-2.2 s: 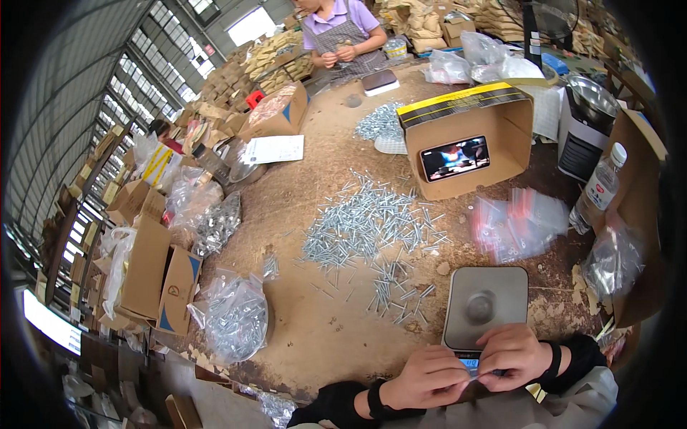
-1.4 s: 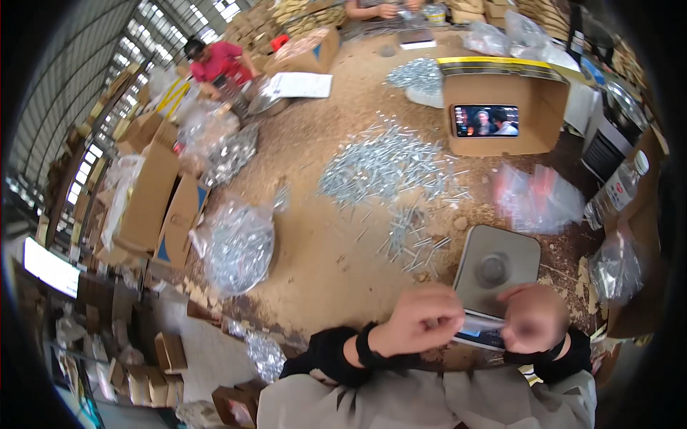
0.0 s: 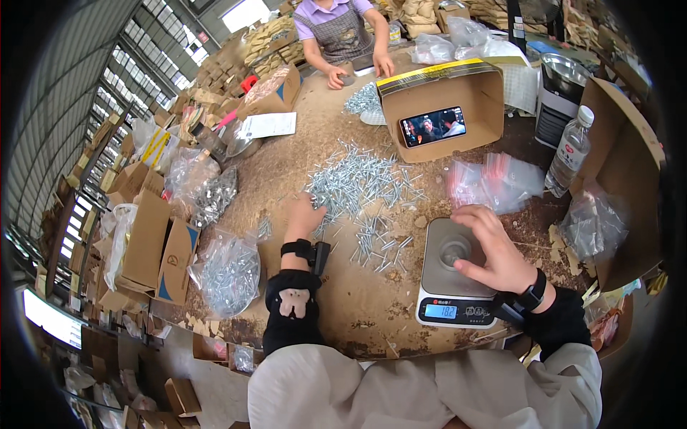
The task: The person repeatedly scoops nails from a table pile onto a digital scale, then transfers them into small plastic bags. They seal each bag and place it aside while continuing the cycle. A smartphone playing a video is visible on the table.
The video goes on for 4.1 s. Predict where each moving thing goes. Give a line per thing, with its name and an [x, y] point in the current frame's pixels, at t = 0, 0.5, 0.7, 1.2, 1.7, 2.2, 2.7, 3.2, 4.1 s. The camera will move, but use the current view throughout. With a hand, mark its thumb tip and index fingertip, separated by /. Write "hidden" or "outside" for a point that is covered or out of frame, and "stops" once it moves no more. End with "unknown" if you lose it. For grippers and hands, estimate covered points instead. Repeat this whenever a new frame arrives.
small clear zip bag: hidden hidden hidden hidden hidden hidden hidden [501, 183] [465, 279]
handful of silver nails: hidden [323, 196] [347, 193] [451, 256] stops
left hand: [325, 208]/[309, 197] [335, 202]/[328, 189] [360, 203]/[356, 188] [446, 251]/[450, 239] [366, 230]/[365, 220] [347, 229]/[346, 220] [373, 237]/[369, 224] [464, 269]/[465, 260] [462, 303]/[458, 283]
right hand: [459, 265]/[458, 220] [460, 272]/[455, 220] [461, 275]/[451, 227] [456, 280]/[454, 245] [509, 175]/[505, 155] [520, 183]/[517, 175] [515, 176]/[511, 167] [512, 182]/[509, 174] [478, 276]/[455, 266]

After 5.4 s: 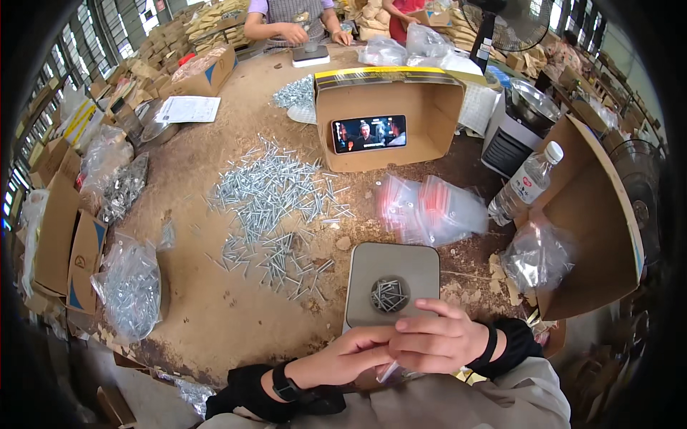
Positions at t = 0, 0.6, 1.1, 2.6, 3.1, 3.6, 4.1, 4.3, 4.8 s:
small clear plastic cup: [390, 295] [390, 295] [390, 294] [406, 275] stops
small clear zip bag: [389, 369] [359, 332] [341, 296] [385, 318] [382, 323] [399, 325] [397, 342] [398, 344] [336, 321]
handful of silver nails: [389, 295] [389, 295] [389, 295] [384, 320] [380, 326] [397, 327] [372, 329] [362, 329] [334, 329]
left hand: [394, 354]/[405, 351] [380, 346]/[372, 311] [346, 298]/[351, 268] [411, 334]/[405, 301] [403, 331]/[393, 273] [390, 331]/[387, 320] [390, 355]/[395, 351] [390, 357]/[395, 352] [287, 307]/[290, 314]
right hand: [405, 357]/[400, 353] [407, 356]/[405, 326] [399, 314]/[386, 251] [410, 292]/[400, 249] [411, 321]/[395, 320] [410, 334]/[417, 326] [401, 353]/[404, 344] [403, 354]/[406, 349] [415, 335]/[425, 331]

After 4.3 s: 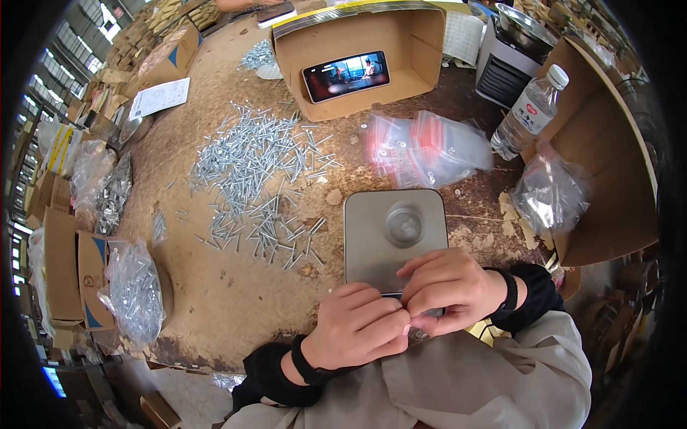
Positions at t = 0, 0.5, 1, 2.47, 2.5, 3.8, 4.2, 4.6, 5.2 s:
small clear plastic cup: [405, 225] [405, 225] [405, 225] [302, 203] [298, 210] [386, 246] stops
small clear zip bag: [406, 307] [329, 289] hidden hidden hidden hidden hidden hidden hidden
small clear zip bag: hidden hidden hidden hidden hidden hidden [434, 146] [452, 163] [394, 334]
handful of silver nails: [361, 294] [331, 297] hidden hidden hidden hidden hidden hidden hidden
handful of silver nails: hidden hidden hidden [274, 227] [277, 227] [386, 246] stops
left hand: [399, 322]/[402, 317] [274, 282]/[278, 288] [124, 286]/[120, 285] [281, 243]/[267, 226] [283, 240]/[269, 224] [270, 222]/[266, 215] [284, 254]/[278, 245] [294, 251]/[280, 227] [385, 346]/[390, 338]
right hand: [411, 318]/[414, 313] [424, 295]/[434, 290] [416, 276]/[426, 270] [322, 213]/[292, 190] [318, 220]/[287, 197] [448, 150]/[446, 126] [454, 150]/[458, 148] [454, 181]/[459, 174] [399, 326]/[412, 313]

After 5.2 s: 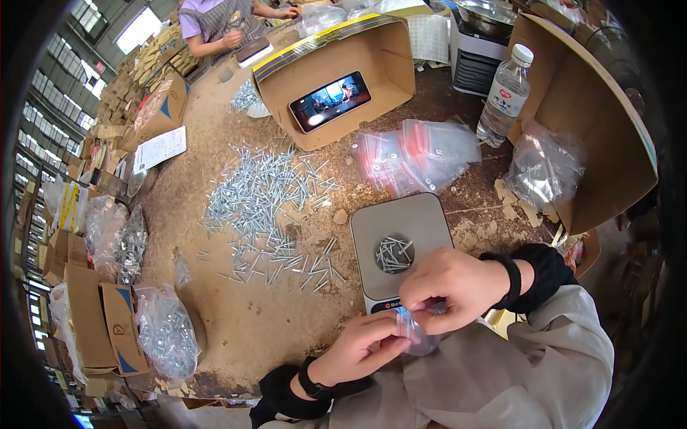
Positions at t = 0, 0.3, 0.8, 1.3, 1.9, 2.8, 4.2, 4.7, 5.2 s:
small clear plastic cup: [394, 254] [394, 254] [394, 254] [394, 254] [411, 299] [394, 249] [395, 218] stops
small clear zip bag: [414, 331] [394, 340] [385, 335] [365, 329] [382, 306] [375, 306] [394, 336] [245, 302] hidden
handful of silver nails: [394, 254] [394, 254] [394, 254] [394, 254] [390, 305] [375, 308] [394, 339] [264, 310] hidden
left hand: [408, 344]/[412, 337] [406, 353]/[413, 323] [377, 325]/[374, 328] [397, 345]/[387, 308] [401, 316]/[390, 285] [405, 311]/[388, 287] [383, 341]/[377, 337] [199, 322]/[203, 316] [161, 330]/[152, 324]
right hand: [416, 323]/[426, 309] [404, 336]/[384, 335] [411, 338]/[409, 333] [411, 324]/[377, 295] [405, 321]/[361, 264] [414, 277]/[370, 234] [410, 333]/[416, 332] [420, 312]/[432, 306] [413, 315]/[424, 308]

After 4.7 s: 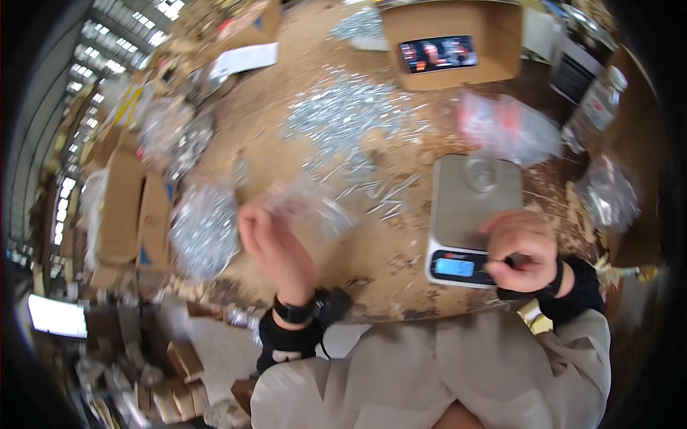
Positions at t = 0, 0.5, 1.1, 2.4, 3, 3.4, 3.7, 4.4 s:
small clear plastic cup: [482, 173] [482, 173] [482, 173] [482, 173] [482, 173] [479, 186] [453, 213] [379, 139]
large clear bag of packed nails: [204, 231] [204, 231] [190, 220] [184, 224] stops
handful of silver nails: hidden hidden hidden hidden hidden hidden [325, 130] [372, 136]
left hand: [255, 215]/[262, 210] [200, 224]/[193, 216] [221, 229]/[201, 209] [316, 142]/[285, 128] [326, 128]/[321, 112] [324, 133]/[323, 118] [326, 133]/[325, 118] [367, 123]/[365, 114]
right hand: [485, 267]/[497, 265] [474, 270]/[487, 266] [473, 271]/[485, 264] [474, 254]/[485, 250] [509, 200]/[514, 185] [484, 216]/[484, 151] [459, 232]/[451, 165] [366, 172]/[373, 136]

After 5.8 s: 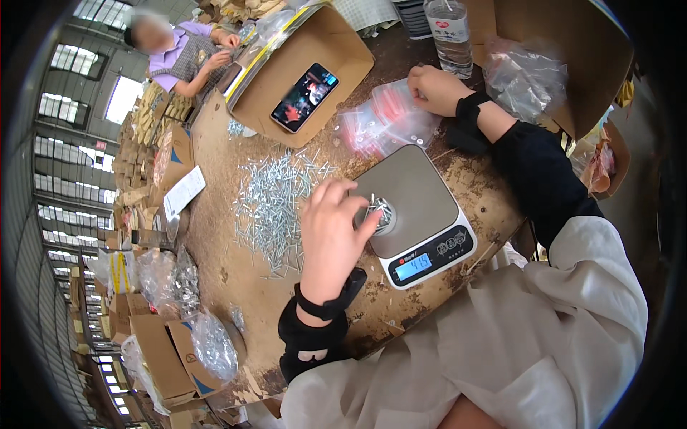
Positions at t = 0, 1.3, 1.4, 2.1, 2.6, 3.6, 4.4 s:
left hand: [373, 213]/[362, 206] [266, 203]/[257, 203] [261, 204]/[252, 205] [252, 208]/[246, 214] [254, 205]/[250, 210] [329, 223]/[323, 222] [313, 247]/[306, 238]
right hand: [419, 98]/[421, 95] [416, 103]/[408, 90] [416, 103]/[409, 89] [415, 103]/[411, 90] [416, 103]/[410, 90] [419, 103]/[410, 92] [402, 92]/[381, 81]

